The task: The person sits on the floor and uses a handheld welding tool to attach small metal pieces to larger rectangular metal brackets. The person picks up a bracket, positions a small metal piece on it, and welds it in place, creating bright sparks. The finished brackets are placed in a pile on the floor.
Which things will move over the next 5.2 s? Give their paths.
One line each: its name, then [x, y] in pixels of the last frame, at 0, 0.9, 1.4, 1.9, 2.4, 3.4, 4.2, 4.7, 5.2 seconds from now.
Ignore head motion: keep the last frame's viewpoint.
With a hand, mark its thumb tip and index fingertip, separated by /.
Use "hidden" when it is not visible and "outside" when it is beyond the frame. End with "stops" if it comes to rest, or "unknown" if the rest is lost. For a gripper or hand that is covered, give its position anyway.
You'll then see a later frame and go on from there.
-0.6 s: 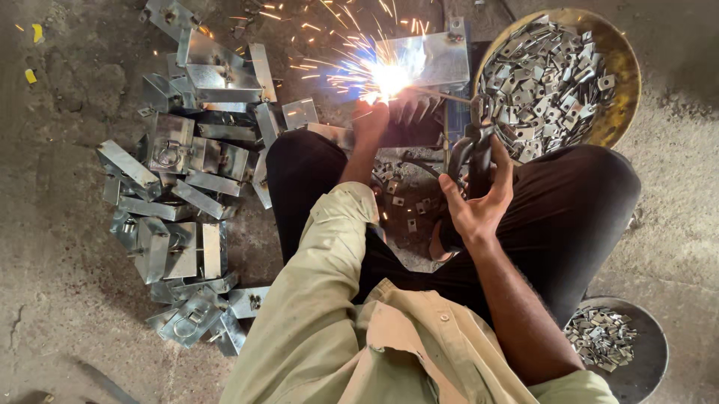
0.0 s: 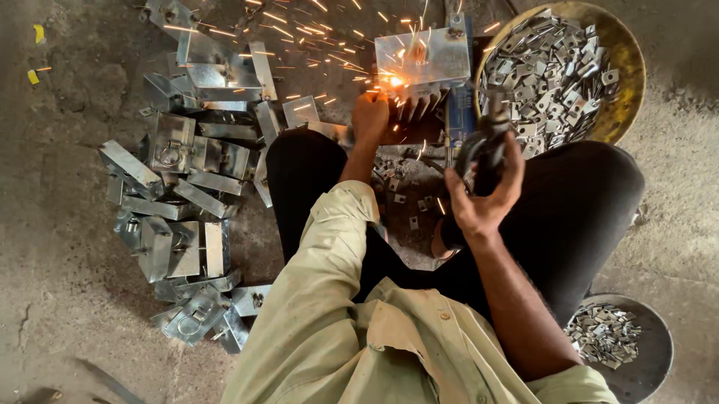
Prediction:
rectangular metal bracket: [422, 57] [422, 57] [405, 44] [393, 42] stops
black welding electrode holder: [490, 146] [548, 129] [553, 131] [487, 143] [481, 135] stops
left hand: [382, 95]/[382, 98] [363, 77]/[368, 86] [370, 75]/[372, 66] stops
right hand: [454, 167]/[514, 134] [504, 153]/[579, 133] [503, 157]/[581, 131] [459, 169]/[508, 124] [455, 167]/[500, 120] [456, 162]/[505, 120] [454, 164]/[496, 120] stops

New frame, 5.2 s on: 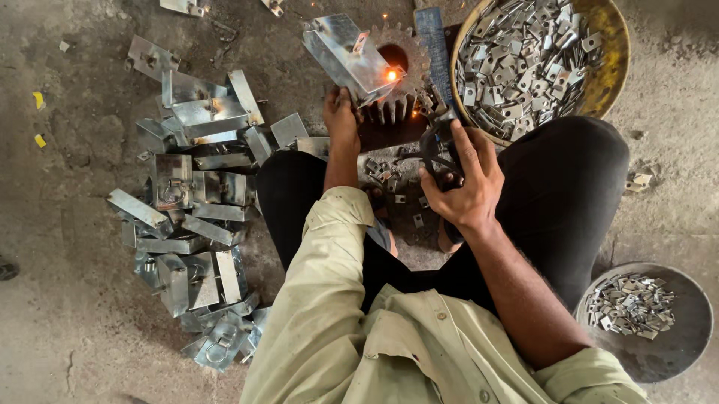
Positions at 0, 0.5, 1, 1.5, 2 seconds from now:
rectangular metal bracket: [349, 57] [349, 58] [349, 56] [346, 39] outside
black welding electrode holder: [446, 139] [444, 138] [462, 134] [475, 138] [494, 153]
left hand: [344, 90]/[344, 84] [346, 88]/[347, 84] [345, 89]/[346, 85] [355, 67]/[351, 55] outside
right hand: [426, 170]/[456, 121] [428, 169]/[457, 119] [435, 162]/[479, 119] [442, 155]/[501, 114] [459, 175]/[518, 132]

